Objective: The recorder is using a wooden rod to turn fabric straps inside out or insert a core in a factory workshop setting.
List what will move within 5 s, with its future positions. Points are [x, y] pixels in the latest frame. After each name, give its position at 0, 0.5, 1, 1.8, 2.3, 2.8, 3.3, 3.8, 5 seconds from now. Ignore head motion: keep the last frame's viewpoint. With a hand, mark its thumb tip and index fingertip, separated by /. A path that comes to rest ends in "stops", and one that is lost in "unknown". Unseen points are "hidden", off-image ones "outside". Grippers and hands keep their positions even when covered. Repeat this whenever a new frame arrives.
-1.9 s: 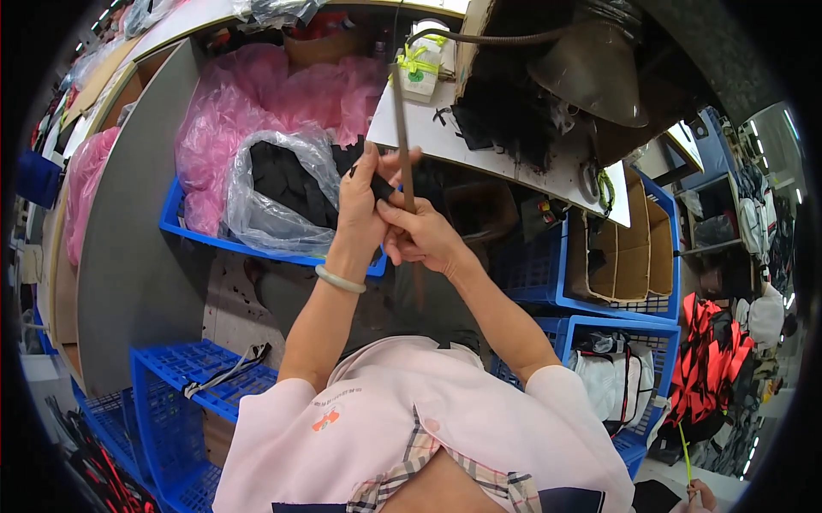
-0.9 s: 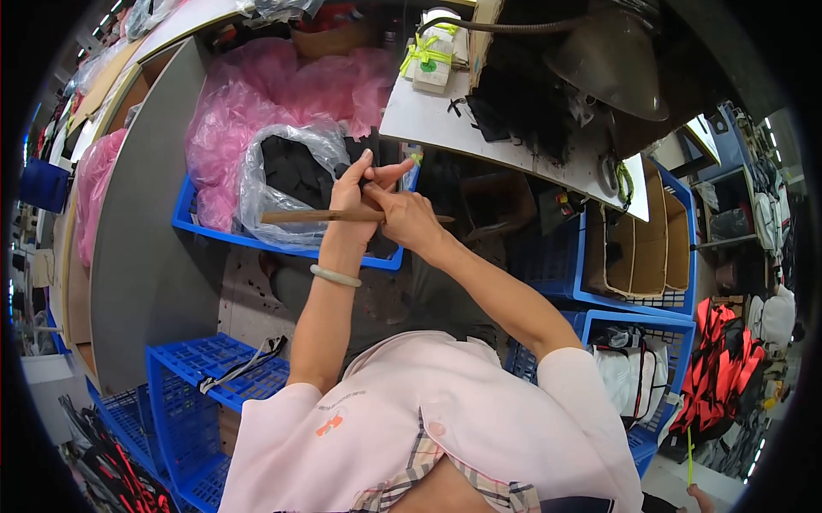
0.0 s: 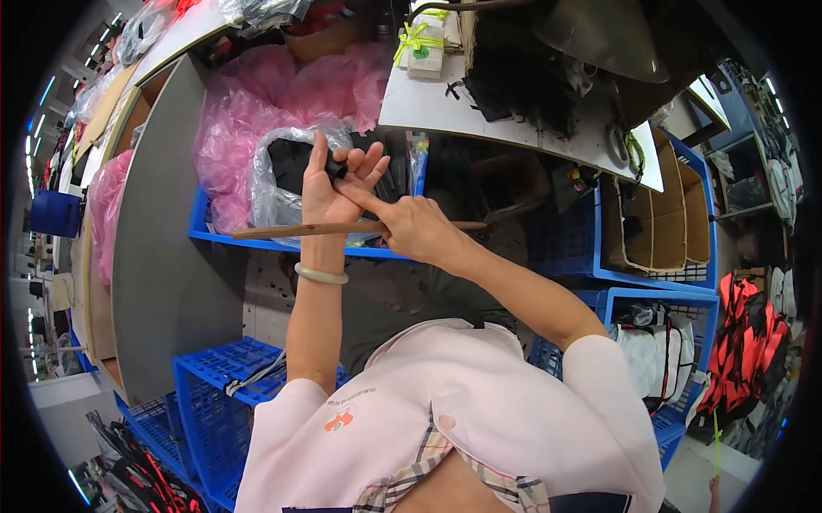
wooden rod: [353, 228] [444, 212] [406, 185] [443, 194] [403, 193] [360, 122] [349, 156] [358, 149] [392, 99]
black fabric sleeve: [335, 167] [345, 166] [411, 150] [316, 138] [304, 151] [376, 146] [294, 133] [322, 132] [427, 228]
left hand: [319, 135]/[334, 160] [334, 144]/[345, 163] [398, 110]/[399, 135] [294, 119]/[314, 129] [283, 120]/[305, 143] [399, 126]/[405, 166] [311, 121]/[343, 152] [334, 126]/[379, 142] [440, 241]/[452, 257]
right hand: [386, 228]/[349, 182] [368, 210]/[353, 184] [412, 198]/[398, 159] [515, 268]/[509, 247] [500, 254]/[494, 233] [447, 227]/[440, 210] [448, 227]/[437, 211] [436, 231]/[432, 235] [427, 214]/[440, 213]

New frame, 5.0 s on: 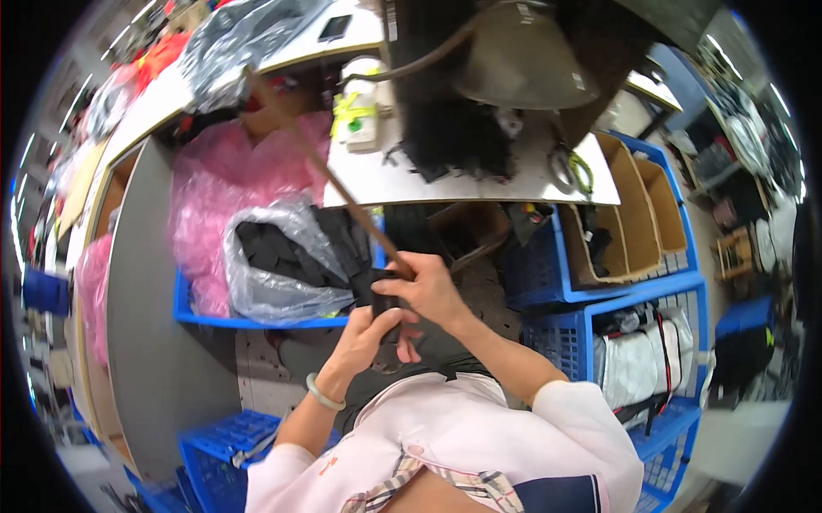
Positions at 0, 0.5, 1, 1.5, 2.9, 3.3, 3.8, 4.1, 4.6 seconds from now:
wooden rod: [334, 182] [334, 206] [273, 222] [255, 225] [341, 237] [309, 269] [284, 339] [285, 367] [271, 370]
black fabric sleeve: [385, 300] [375, 315] [304, 306] [281, 307] [374, 287] [367, 267] [337, 260] [322, 261] [309, 261]
black webbing strap: hidden hidden hidden hidden [411, 286] [409, 261] [388, 262] [375, 263] [362, 272]
left hand: [399, 310]/[414, 322] [385, 311]/[403, 315] [311, 297]/[320, 290] [283, 297]/[290, 294] [398, 290]/[403, 276] [390, 271]/[403, 258] [335, 232]/[365, 220] [335, 239]/[342, 232] [334, 244]/[324, 236]
right hand: [383, 288]/[395, 284] [377, 265]/[376, 264] [302, 257]/[314, 264] [283, 256]/[291, 250] [423, 296]/[437, 275] [421, 278]/[421, 264] [396, 276]/[402, 267] [381, 280]/[384, 271] [365, 290]/[363, 279]

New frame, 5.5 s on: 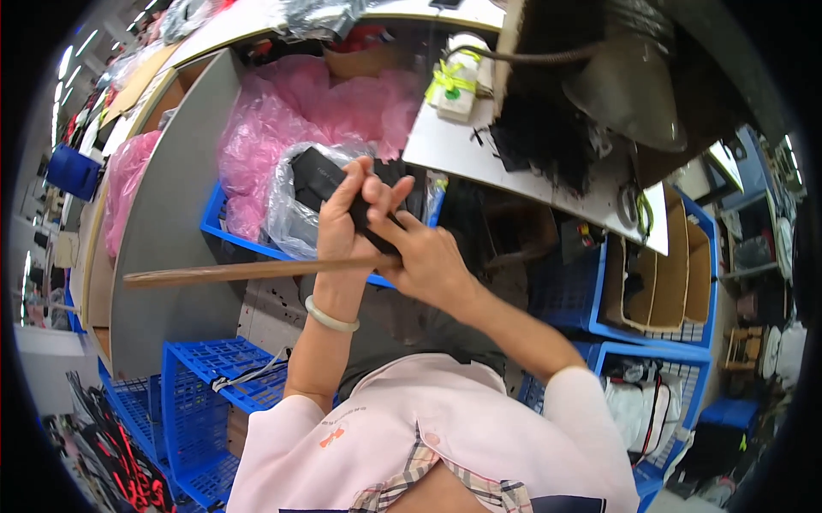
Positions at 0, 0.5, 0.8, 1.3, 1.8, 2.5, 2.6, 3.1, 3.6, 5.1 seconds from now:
wooden rod: [270, 269] [366, 225] [437, 81] [352, 142] [428, 123] [485, 88] [477, 101] [622, 143] [659, 180] [511, 200]
black fabric sleeve: [347, 199] [369, 183] [426, 201] [400, 225] [398, 223] hidden hidden hidden hidden hidden
black webbing strap: [383, 241] [409, 266] [422, 279] [408, 281] [400, 248] hidden hidden hidden hidden hidden
black fabric sleeve: hidden hidden hidden hidden hidden [511, 149] [508, 150] [512, 192] [533, 224] [538, 279]
left hand: [345, 171]/[362, 163] [399, 183]/[416, 194] [452, 232]/[464, 247] [411, 245]/[429, 254] [399, 216]/[401, 224] [502, 182]/[506, 181] [504, 190]/[509, 190] [514, 190]/[517, 196] [523, 214]/[529, 229] [530, 266]/[533, 260]
right hand: [386, 267]/[390, 245] [446, 244]/[449, 234] [423, 174]/[435, 178] [393, 221]/[409, 220] [509, 171]/[511, 158] [538, 153]/[546, 150] [529, 155]/[535, 154] [539, 212]/[539, 214] [558, 259]/[570, 225] [546, 280]/[549, 276]

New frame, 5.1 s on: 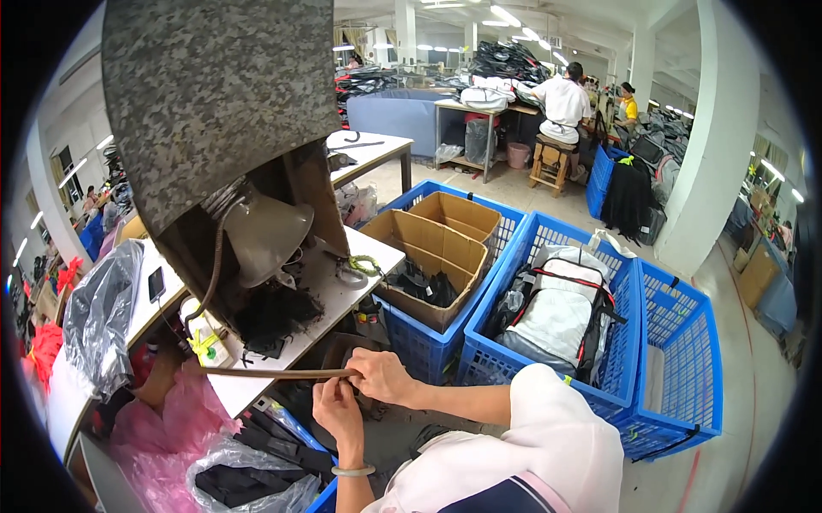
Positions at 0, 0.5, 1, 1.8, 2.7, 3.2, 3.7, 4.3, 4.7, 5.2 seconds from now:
wooden rod: [285, 374] [297, 343] [338, 305] [242, 419] [280, 347] [209, 393] [127, 252] [146, 230] [108, 343] [107, 279]
black fabric sleeve: [349, 385] [356, 394] [370, 392] [283, 386] [313, 402] [256, 421] [143, 327] [138, 339] [137, 394] [105, 343]
left hand: [342, 385]/[338, 380] [349, 394]/[348, 396] [359, 386]/[363, 389] [293, 403]/[298, 395] [316, 412]/[322, 420] [256, 428]/[266, 430] [147, 346]/[155, 358] [135, 360]/[144, 370] [138, 408]/[147, 419] [113, 337]/[118, 341]
right hand: [355, 378]/[354, 375] [358, 388]/[362, 383] [360, 378]/[370, 386] [301, 399]/[290, 377] [332, 409]/[324, 400] [270, 423]/[264, 413] [163, 352]/[165, 330] [148, 347]/[147, 321] [151, 400]/[146, 392] [126, 314]/[128, 310]

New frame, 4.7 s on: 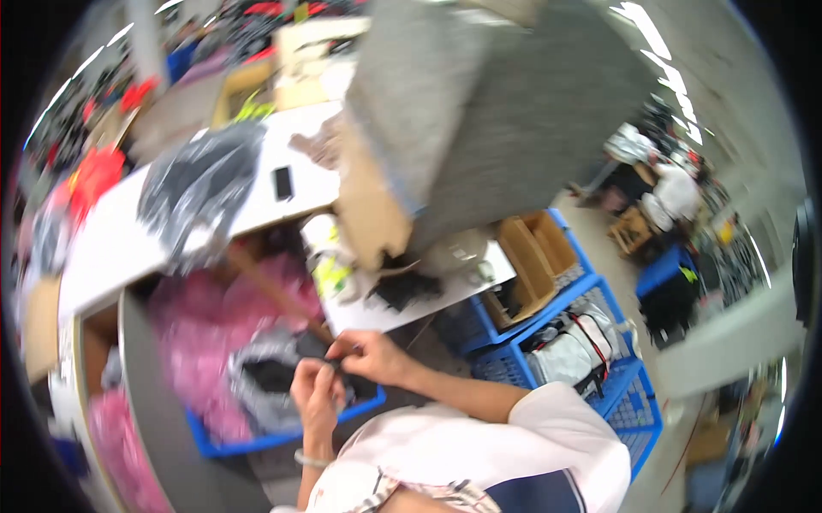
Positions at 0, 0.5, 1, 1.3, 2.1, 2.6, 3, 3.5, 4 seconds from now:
wooden rod: [283, 298] [233, 178] [214, 168] [213, 171] [219, 165] [207, 205] [250, 335] [380, 329] [430, 345]
black fabric sleeve: [321, 355] [214, 242] [207, 220] [213, 221] [215, 213] [201, 269] [262, 374] [393, 385] [437, 378]
left hand: [321, 368]/[323, 374] [224, 239]/[228, 243] [209, 219]/[211, 223] [213, 222]/[214, 227] [214, 217]/[215, 223] [189, 276]/[194, 281] [263, 380]/[265, 379] [381, 391]/[390, 393] [422, 380]/[429, 377]
right hand: [340, 364]/[332, 355] [253, 225]/[254, 219] [228, 200]/[230, 198] [232, 206]/[235, 200] [231, 202]/[233, 196] [214, 251]/[215, 252] [276, 375]/[272, 370] [403, 390]/[402, 385] [451, 390]/[449, 376]

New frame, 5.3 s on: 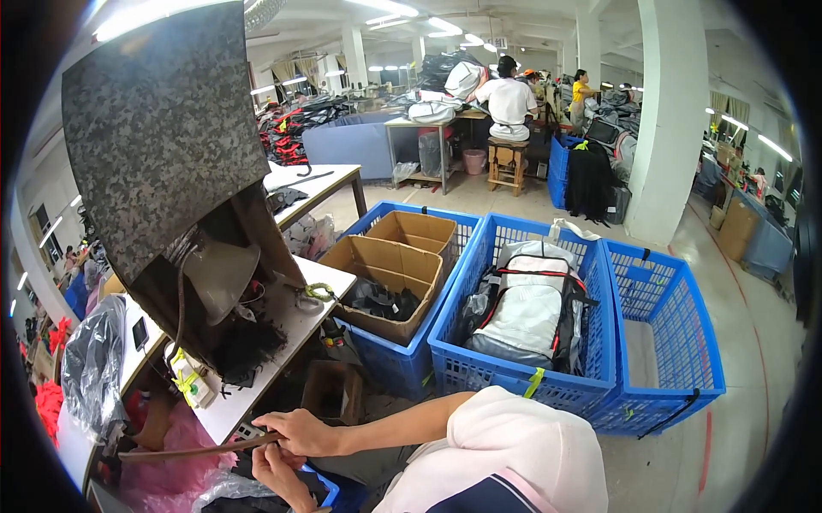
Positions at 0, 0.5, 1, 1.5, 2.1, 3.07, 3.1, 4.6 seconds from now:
wooden rod: [205, 450] [207, 406] [244, 332] [260, 319] [220, 373] [221, 433] [222, 429] [214, 459]
black fabric sleeve: [267, 442] [278, 446] [269, 429] [277, 429] [273, 428] [278, 424] [279, 422] [259, 436]
left hand: [273, 445]/[281, 445] [283, 451]/[282, 446] [271, 450]/[270, 439] [283, 453]/[272, 436] [277, 445]/[264, 424] [242, 418]/[248, 395] [244, 417]/[247, 393] [237, 422]/[254, 430]
right hand: [279, 438]/[257, 419] [287, 453]/[275, 440] [285, 401]/[278, 399] [287, 409]/[280, 405] [286, 403]/[285, 394] [277, 436]/[300, 443] [277, 438]/[300, 444] [269, 446]/[282, 441]

